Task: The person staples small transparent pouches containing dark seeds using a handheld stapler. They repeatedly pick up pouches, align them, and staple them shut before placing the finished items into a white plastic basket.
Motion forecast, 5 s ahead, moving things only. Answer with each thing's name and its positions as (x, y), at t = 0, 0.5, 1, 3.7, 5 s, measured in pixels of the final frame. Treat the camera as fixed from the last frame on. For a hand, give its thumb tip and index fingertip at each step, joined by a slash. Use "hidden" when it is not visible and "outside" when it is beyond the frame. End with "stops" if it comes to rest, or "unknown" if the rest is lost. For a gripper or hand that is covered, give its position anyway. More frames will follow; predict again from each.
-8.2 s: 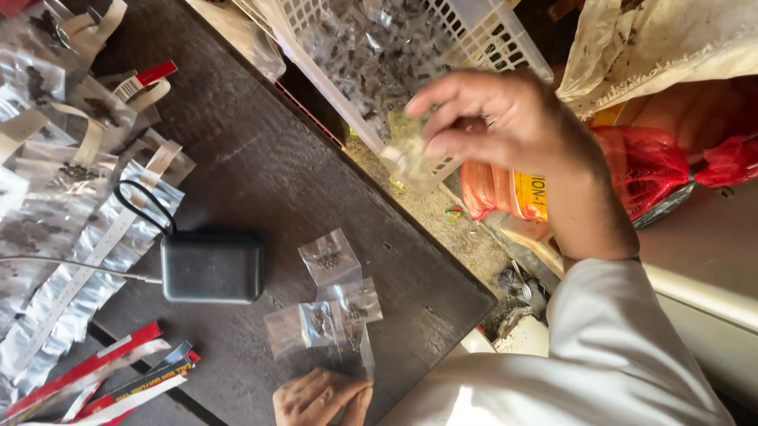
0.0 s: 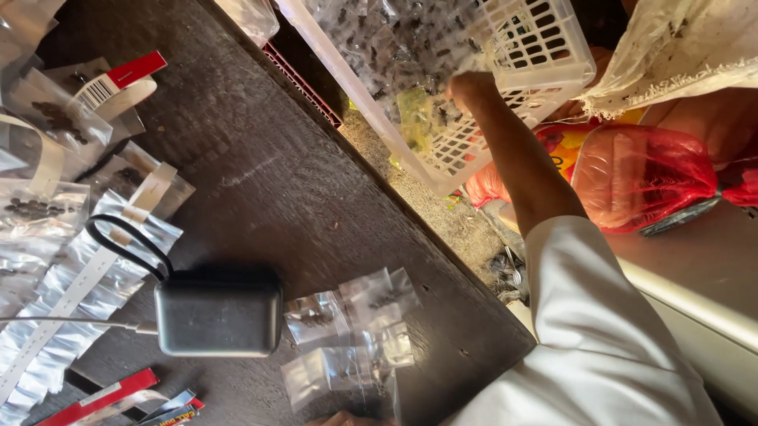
small clear seed pouch: hidden hidden (467, 119) (398, 329) (398, 329)
right hand: (469, 106)/(449, 97) (457, 113)/(454, 102) (471, 115)/(470, 116) (473, 46)/(474, 40) outside

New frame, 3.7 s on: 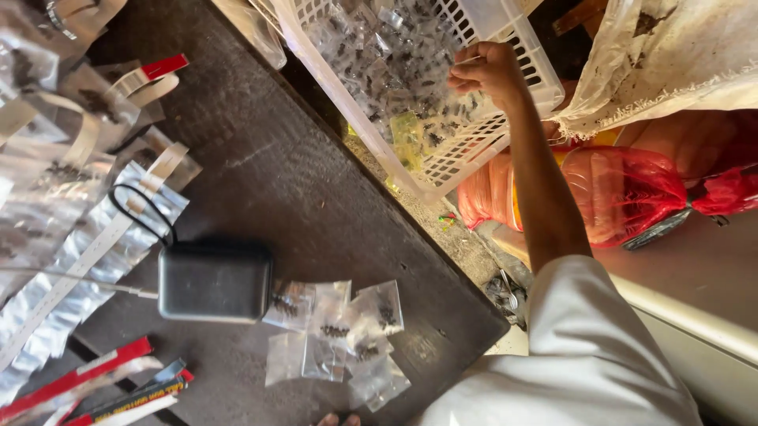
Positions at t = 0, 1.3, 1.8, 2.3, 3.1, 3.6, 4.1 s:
small clear seed pouch: hidden hidden hidden (451, 145) (355, 374) hidden hidden
right hand: (455, 71)/(455, 66) (459, 29)/(446, 33) (466, 104)/(470, 97) (469, 154)/(462, 149) unknown

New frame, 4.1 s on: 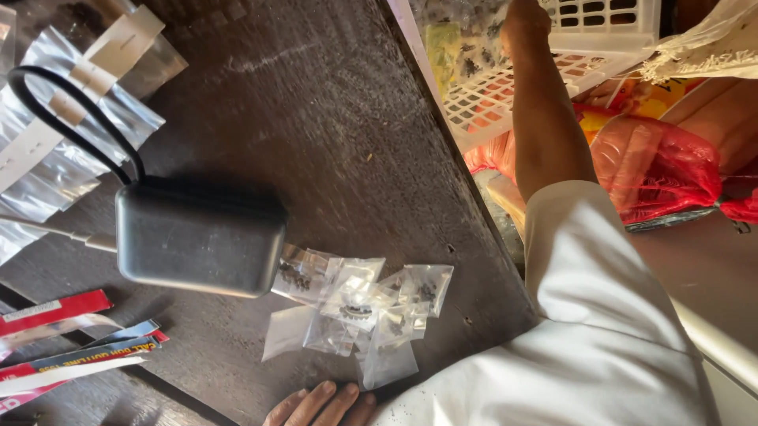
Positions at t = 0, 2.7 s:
left hand: (369, 406)/(370, 395) (352, 417)/(367, 406)
right hand: (506, 50)/(516, 36) (582, 77)/(580, 78)

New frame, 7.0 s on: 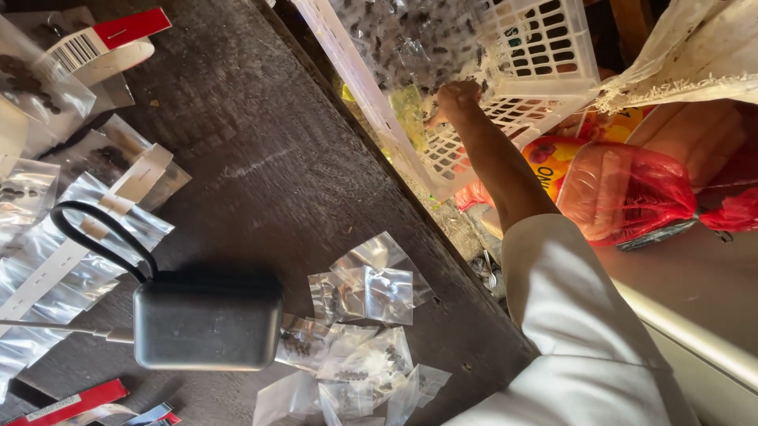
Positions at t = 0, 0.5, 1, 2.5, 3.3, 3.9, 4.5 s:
small clear seed pouch: hidden hidden (481, 107) outside outside outside outside
right hand: (422, 132)/(460, 109) (467, 113)/(461, 102) (489, 112)/(486, 116) outside outside outside outside

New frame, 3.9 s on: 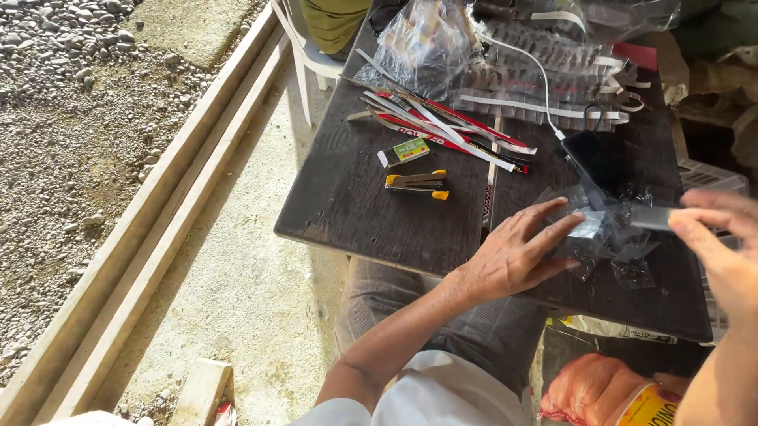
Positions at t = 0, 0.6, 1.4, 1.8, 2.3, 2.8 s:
long white cardboard strip: (459, 141) (459, 141) (459, 141) (459, 141) (462, 130) (469, 120)
small clear seed pouch: (651, 218) (582, 272) (585, 278) (590, 272) (575, 279) (575, 279)
left hand: (573, 266)/(577, 218) (578, 282)/(587, 261) (598, 274)/(595, 263) (599, 271)/(594, 264) (584, 273)/(574, 262) (584, 273)/(574, 262)
right hand: (672, 216)/(675, 212) (586, 286)/(596, 262) (583, 278)/(579, 270) (591, 269)/(587, 264) (517, 164)/(518, 145) (548, 140)/(559, 141)

